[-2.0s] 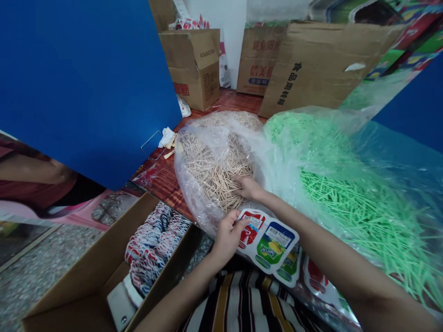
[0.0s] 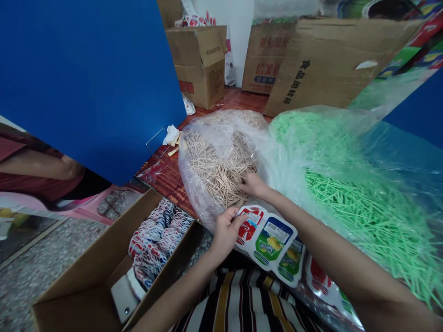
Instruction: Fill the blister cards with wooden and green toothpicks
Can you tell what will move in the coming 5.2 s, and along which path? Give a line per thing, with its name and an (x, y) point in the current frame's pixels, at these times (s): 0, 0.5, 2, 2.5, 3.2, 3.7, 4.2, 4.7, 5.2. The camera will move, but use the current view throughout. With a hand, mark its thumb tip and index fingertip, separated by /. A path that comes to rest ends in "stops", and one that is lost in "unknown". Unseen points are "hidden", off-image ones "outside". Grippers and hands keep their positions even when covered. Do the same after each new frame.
red and green soda-print twin pouch: (263, 233) (263, 232) (254, 227) (253, 222) (264, 229) (273, 235) (275, 235) (279, 225) (285, 229)
small bunch of wooden toothpicks: hidden hidden (250, 194) (248, 191) hidden hidden hidden hidden (283, 239)
left hand: (248, 214)/(246, 218) (248, 212)/(246, 215) (241, 210)/(240, 212) (239, 207)/(237, 210) (253, 211)/(249, 213) (263, 214)/(259, 215) (269, 215)/(263, 216) (276, 225)/(274, 225) (272, 232)/(284, 231)
right hand: (238, 185)/(237, 185) (235, 184)/(241, 187) (243, 182)/(242, 183) (242, 179)/(244, 180) (262, 202)/(250, 195) (274, 219)/(270, 207) (277, 223)/(268, 211) (290, 226)/(283, 223) (318, 260)/(297, 251)

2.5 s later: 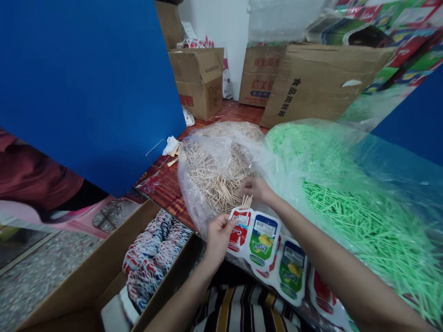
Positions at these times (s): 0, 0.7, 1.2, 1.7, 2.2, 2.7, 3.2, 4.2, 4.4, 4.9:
red and green soda-print twin pouch: (253, 235) (263, 242) (273, 249) (274, 249) (279, 237) (285, 243) (286, 251) (256, 244) (261, 242) (269, 246)
small bunch of wooden toothpicks: (246, 202) hidden hidden hidden hidden (283, 253) (284, 256) hidden hidden hidden
left hand: (238, 219)/(236, 222) (252, 224)/(248, 226) (263, 227)/(259, 228) (268, 228)/(263, 228) (276, 238)/(274, 238) (272, 246)/(283, 245) (267, 250)/(280, 251) (246, 232)/(240, 232) (250, 232)/(245, 232) (260, 235)/(252, 235)
right hand: (240, 189)/(243, 191) (260, 214)/(249, 207) (273, 232)/(269, 219) (276, 236)/(267, 224) (289, 239)/(282, 236) (319, 276)/(297, 266) (316, 268)/(305, 257) (249, 187)/(250, 174) (268, 192)/(273, 177) (264, 216)/(263, 212)

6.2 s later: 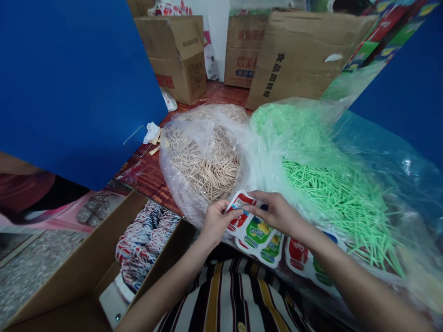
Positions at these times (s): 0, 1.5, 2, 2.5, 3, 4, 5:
red and green soda-print twin pouch: (249, 220) (271, 224) (266, 220) (265, 220) stops
left hand: (244, 211)/(237, 211) (277, 223)/(271, 219) (271, 218)/(264, 215) stops
right hand: (246, 206)/(242, 201) (307, 183)/(319, 186) (300, 182)/(305, 186) (296, 184)/(299, 183) (313, 188)/(312, 186) (296, 183)/(291, 179) (308, 177)/(307, 180)

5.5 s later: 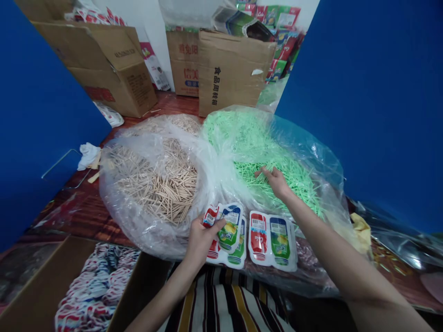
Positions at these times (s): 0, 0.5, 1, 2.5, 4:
red and green soda-print twin pouch: (221, 224) (222, 225) (229, 229) (231, 231) (224, 225)
small bunch of green toothpicks: (266, 171) (271, 173) (268, 182) (257, 192) hidden
left hand: (226, 220)/(222, 217) (226, 220)/(224, 217) (234, 223)/(230, 218) (238, 223)/(233, 217) (223, 218)/(221, 213)

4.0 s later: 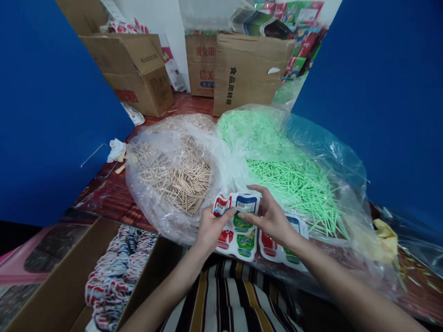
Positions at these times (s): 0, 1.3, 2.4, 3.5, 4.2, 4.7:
red and green soda-print twin pouch: (237, 218) (283, 240) (281, 235) stops
red and green soda-print twin pouch: (235, 241) (235, 241) (226, 219) (177, 224) (169, 220) (171, 218)
left hand: (236, 209)/(234, 206) (272, 236)/(268, 245) (224, 212)/(224, 219) (180, 215)/(182, 221) (173, 214)/(176, 215) (175, 210)/(178, 210)
right hand: (243, 215)/(246, 192) (296, 241)/(300, 216) (229, 206)/(229, 210) (187, 186)/(189, 187) (187, 183)/(195, 186) (189, 170)/(193, 176)

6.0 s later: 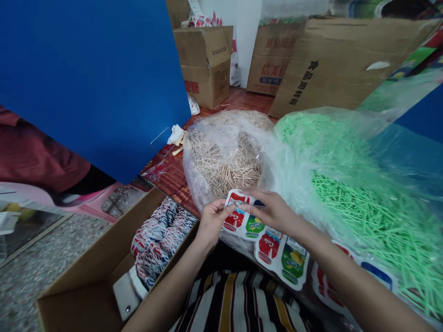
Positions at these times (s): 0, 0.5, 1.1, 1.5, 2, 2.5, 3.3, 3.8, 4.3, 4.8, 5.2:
red and green soda-print twin pouch: (246, 215) (251, 216) (256, 218) (259, 219) (256, 216) (259, 223) (269, 231) (282, 236) (280, 235) (273, 232) (273, 234)
left hand: (236, 206)/(235, 204) (243, 211)/(241, 205) (253, 220)/(248, 215) (254, 219)/(251, 214) (257, 217)/(252, 208) (267, 222)/(260, 214) (275, 223)/(268, 217) (287, 233)/(281, 227) (289, 229)/(281, 225) (281, 224)/(273, 222) (280, 226)/(274, 224)
right hand: (243, 209)/(236, 195) (248, 208)/(242, 202) (255, 215)/(251, 210) (259, 210)/(256, 206) (265, 209)/(265, 212) (268, 214)/(271, 219) (343, 193)/(341, 197) (296, 223)/(297, 229) (329, 191)/(321, 184) (328, 195)/(322, 194) (328, 197)/(320, 196)

